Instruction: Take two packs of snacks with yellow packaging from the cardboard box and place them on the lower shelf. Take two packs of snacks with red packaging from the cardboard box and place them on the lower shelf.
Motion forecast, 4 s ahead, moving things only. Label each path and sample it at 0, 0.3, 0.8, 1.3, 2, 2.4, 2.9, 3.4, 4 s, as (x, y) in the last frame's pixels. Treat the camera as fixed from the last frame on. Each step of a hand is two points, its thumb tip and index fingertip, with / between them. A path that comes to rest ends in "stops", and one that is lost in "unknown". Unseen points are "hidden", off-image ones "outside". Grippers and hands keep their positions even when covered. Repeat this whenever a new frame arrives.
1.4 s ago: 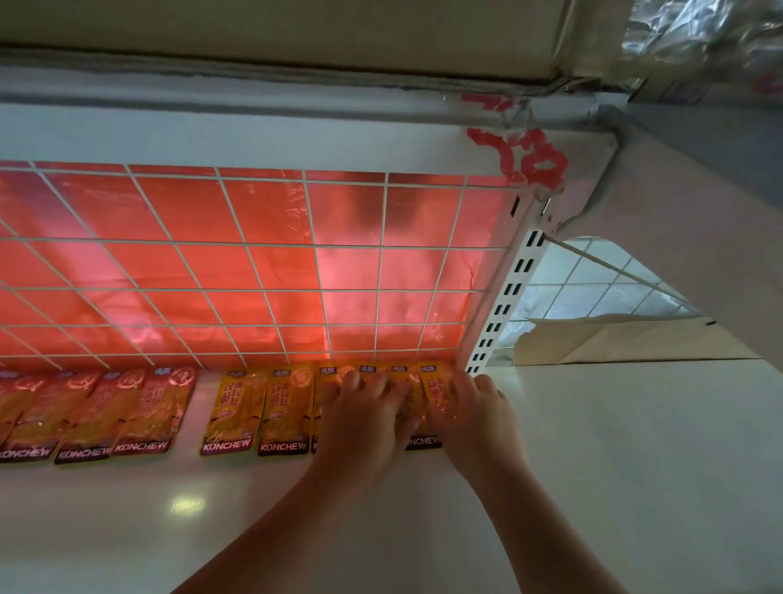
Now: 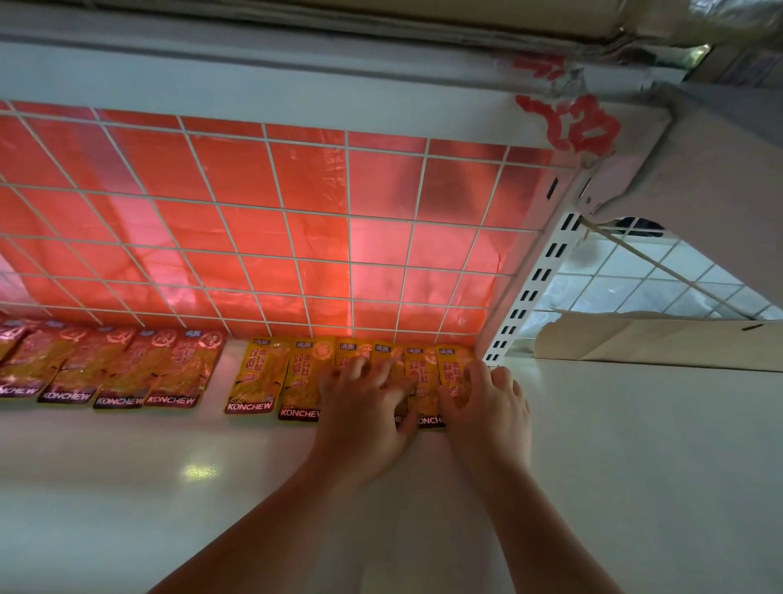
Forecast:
yellow snack packet: (421, 386) (421, 385) (404, 389) (404, 389) (404, 389) hidden hidden hidden hidden
yellow snack packet: (455, 383) (454, 381) (453, 382) (393, 451) (393, 451) hidden hidden hidden hidden
left hand: (415, 408)/(408, 386) (410, 407)/(403, 386) (407, 400)/(407, 369) (347, 346)/(351, 304) unknown
right hand: (442, 389)/(464, 375) (440, 389)/(464, 374) (440, 385)/(464, 367) (402, 338)/(422, 314) unknown

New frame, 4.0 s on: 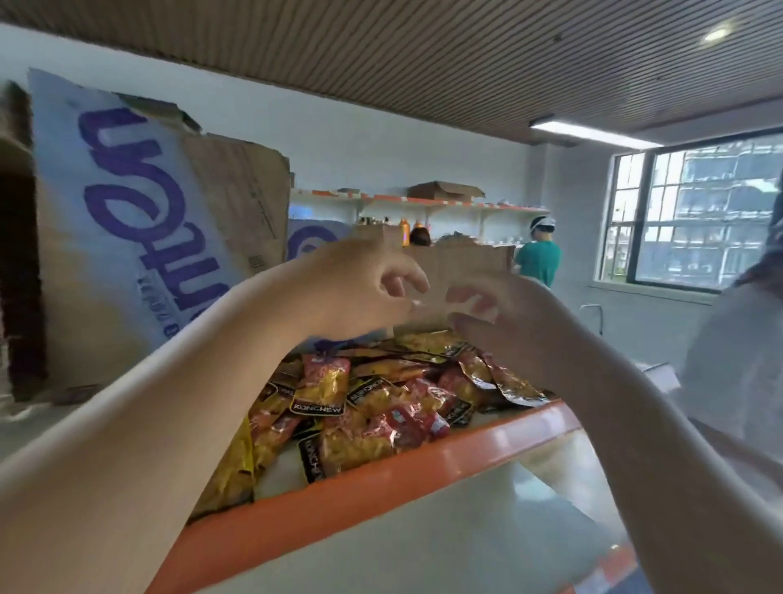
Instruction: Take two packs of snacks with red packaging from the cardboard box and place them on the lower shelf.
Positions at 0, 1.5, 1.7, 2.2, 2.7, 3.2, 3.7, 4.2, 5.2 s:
red snack packet: hidden (404, 331) (396, 300) (371, 292) (367, 291) (367, 295) (366, 295) (361, 284) (256, 257)
red snack packet: hidden (418, 363) (418, 363) (399, 350) (392, 364) (380, 368) (378, 362) (407, 316) (385, 249)
left hand: (426, 301)/(434, 287) (411, 340)/(396, 333) (405, 311)/(381, 307) (382, 304)/(359, 298) (378, 302)/(354, 301) (377, 305)/(353, 302) (375, 305)/(352, 301) (376, 298)/(351, 285) (295, 297)/(240, 251)
right hand: (451, 318)/(435, 298) (408, 328)/(411, 337) (414, 376)/(408, 364) (405, 361)/(371, 339) (399, 356)/(367, 358) (378, 370)/(376, 367) (372, 383)/(378, 361) (403, 338)/(417, 324) (345, 305)/(363, 289)

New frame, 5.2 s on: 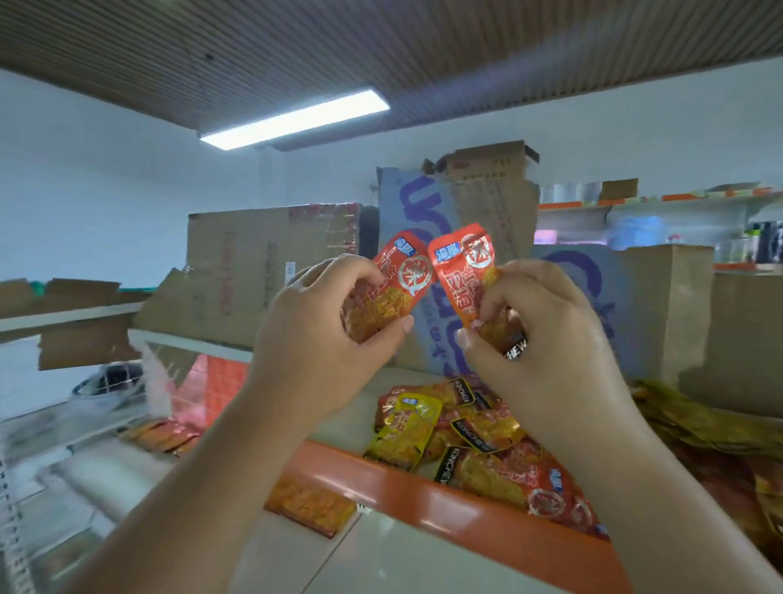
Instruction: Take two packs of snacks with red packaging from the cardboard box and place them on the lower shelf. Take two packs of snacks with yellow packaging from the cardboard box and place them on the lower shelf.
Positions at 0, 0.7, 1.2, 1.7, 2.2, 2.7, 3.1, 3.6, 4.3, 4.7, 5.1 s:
red snack packet: (387, 289) outside (55, 358) (149, 387) (180, 424) (180, 441) (183, 449) (183, 450) (138, 414) hidden hidden
red snack packet: (477, 289) (9, 340) (86, 357) (166, 392) (191, 431) (194, 448) (195, 454) (197, 456) (147, 413) hidden hidden
left hand: (409, 321)/(381, 284) outside (70, 370)/(58, 356) (156, 395)/(148, 389) (185, 429)/(180, 424) (184, 443)/(180, 437) (184, 451)/(187, 445) (181, 455)/(186, 446) (169, 389)/(182, 380) (112, 340)/(122, 331) (17, 314)/(7, 295)
right hand: (464, 336)/(485, 325) (49, 378)/(48, 365) (90, 381)/(99, 367) (160, 406)/(173, 399) (183, 437)/(203, 433) (192, 444)/(210, 447) (194, 456)/(207, 454) (194, 461)/(209, 456) (174, 384)/(182, 380) (128, 343)/(137, 333) outside

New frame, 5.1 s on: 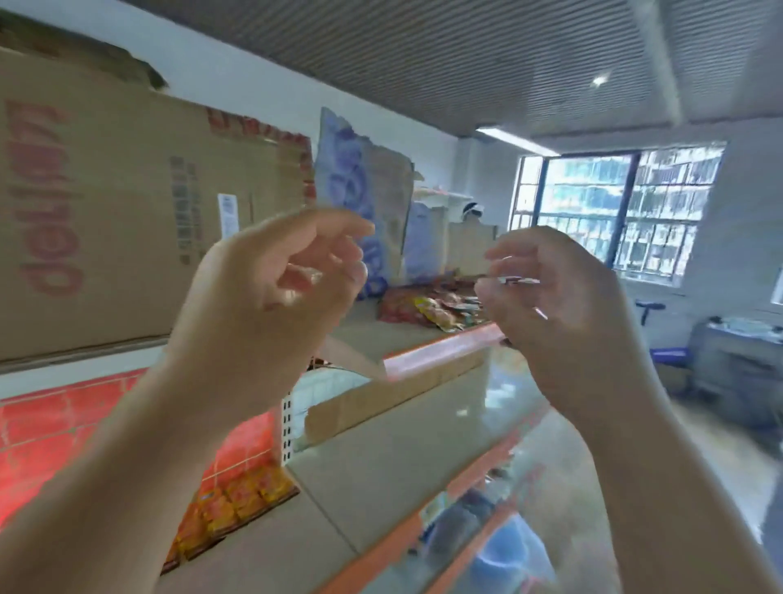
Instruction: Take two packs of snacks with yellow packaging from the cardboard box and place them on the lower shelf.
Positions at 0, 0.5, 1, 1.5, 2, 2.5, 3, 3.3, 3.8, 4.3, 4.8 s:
yellow snack packet: hidden hidden hidden hidden hidden hidden (483, 276) (484, 272) (508, 224) (555, 210) (540, 216)
yellow snack packet: hidden hidden hidden hidden hidden hidden (494, 276) (498, 268) (531, 222) (569, 217) (559, 225)
left hand: (354, 269)/(379, 230) (590, 226)/(617, 208) (577, 209)/(579, 203) (523, 228)/(526, 221) (502, 255)/(500, 256) (491, 279)/(484, 283) (481, 289)/(464, 278) (479, 284)/(465, 269) (492, 238)/(489, 220) (533, 226)/(526, 216) (512, 238)/(506, 224)
right hand: (479, 286)/(480, 257) (717, 246)/(713, 229) (592, 222)/(593, 217) (532, 239)/(536, 234) (502, 258)/(505, 254) (487, 282)/(477, 279) (486, 281)/(479, 278) (490, 273)/(481, 263) (506, 234)/(516, 232) (537, 222)/(543, 222) (519, 233)/(518, 228)

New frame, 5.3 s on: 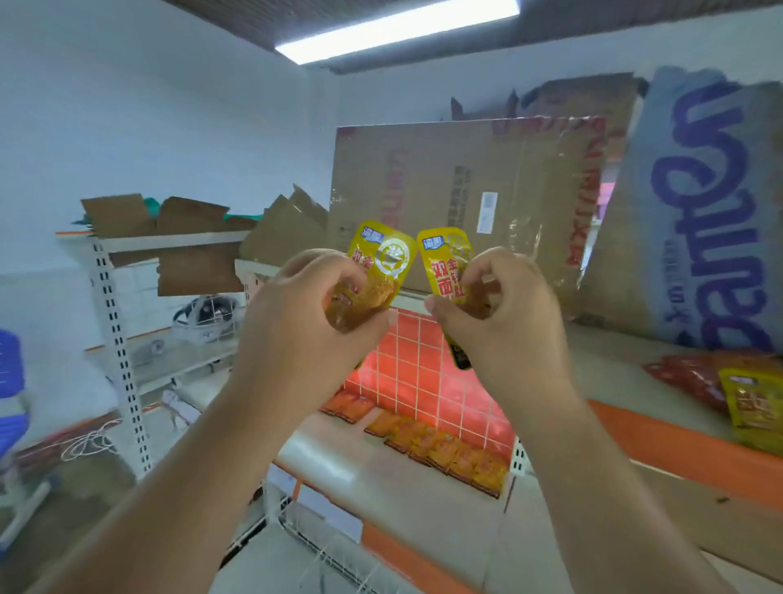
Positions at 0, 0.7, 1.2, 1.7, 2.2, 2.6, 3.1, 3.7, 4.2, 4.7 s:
yellow snack packet: (371, 277) (369, 362) (382, 413) (382, 425) (380, 425) (380, 427) (364, 408) (364, 408) hidden hidden
yellow snack packet: (453, 284) (402, 375) (404, 422) (399, 432) (395, 434) (395, 435) (386, 422) (386, 422) hidden hidden
left hand: (395, 316)/(366, 292) (382, 377)/(368, 364) (392, 419)/(380, 408) (385, 423)/(382, 420) (380, 434)/(379, 421) (382, 431)/(381, 418) (372, 377)/(381, 372) (363, 265)/(373, 247) (473, 202)/(506, 167) unknown
right hand: (428, 302)/(465, 294) (389, 389)/(405, 382) (398, 426)/(412, 426) (397, 426)/(410, 430) (395, 427)/(406, 430) (392, 428)/(405, 430) (382, 379)/(393, 376) (382, 259)/(402, 242) (621, 166)/(648, 118) unknown

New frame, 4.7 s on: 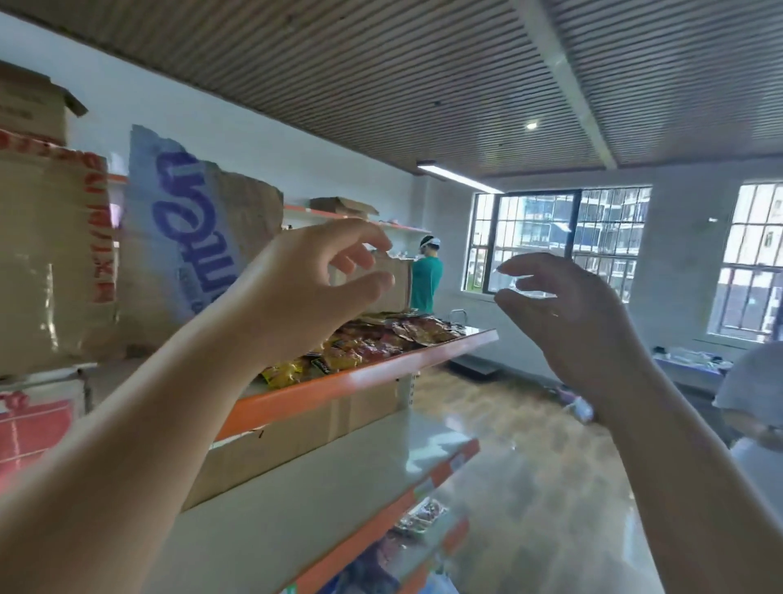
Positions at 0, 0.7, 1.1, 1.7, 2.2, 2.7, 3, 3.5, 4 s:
yellow snack packet: hidden hidden hidden (380, 319) (383, 317) (386, 314) (388, 315) (398, 268) (395, 254)
yellow snack packet: hidden hidden hidden hidden (394, 312) (399, 294) (402, 283) (415, 261) (416, 250)
left hand: (388, 266)/(395, 239) (400, 264)/(400, 255) (386, 271)/(383, 266) (388, 302)/(382, 303) (395, 320)/(382, 318) (395, 324)/(381, 310) (392, 324)/(384, 307) (398, 282)/(396, 263) (398, 273)/(395, 254)
right hand: (498, 292)/(496, 270) (446, 278)/(445, 268) (420, 273)/(420, 264) (399, 309)/(398, 306) (399, 319)/(398, 309) (401, 304)/(400, 292) (401, 292)/(404, 281) (413, 274)/(416, 263) (415, 266)/(416, 257)

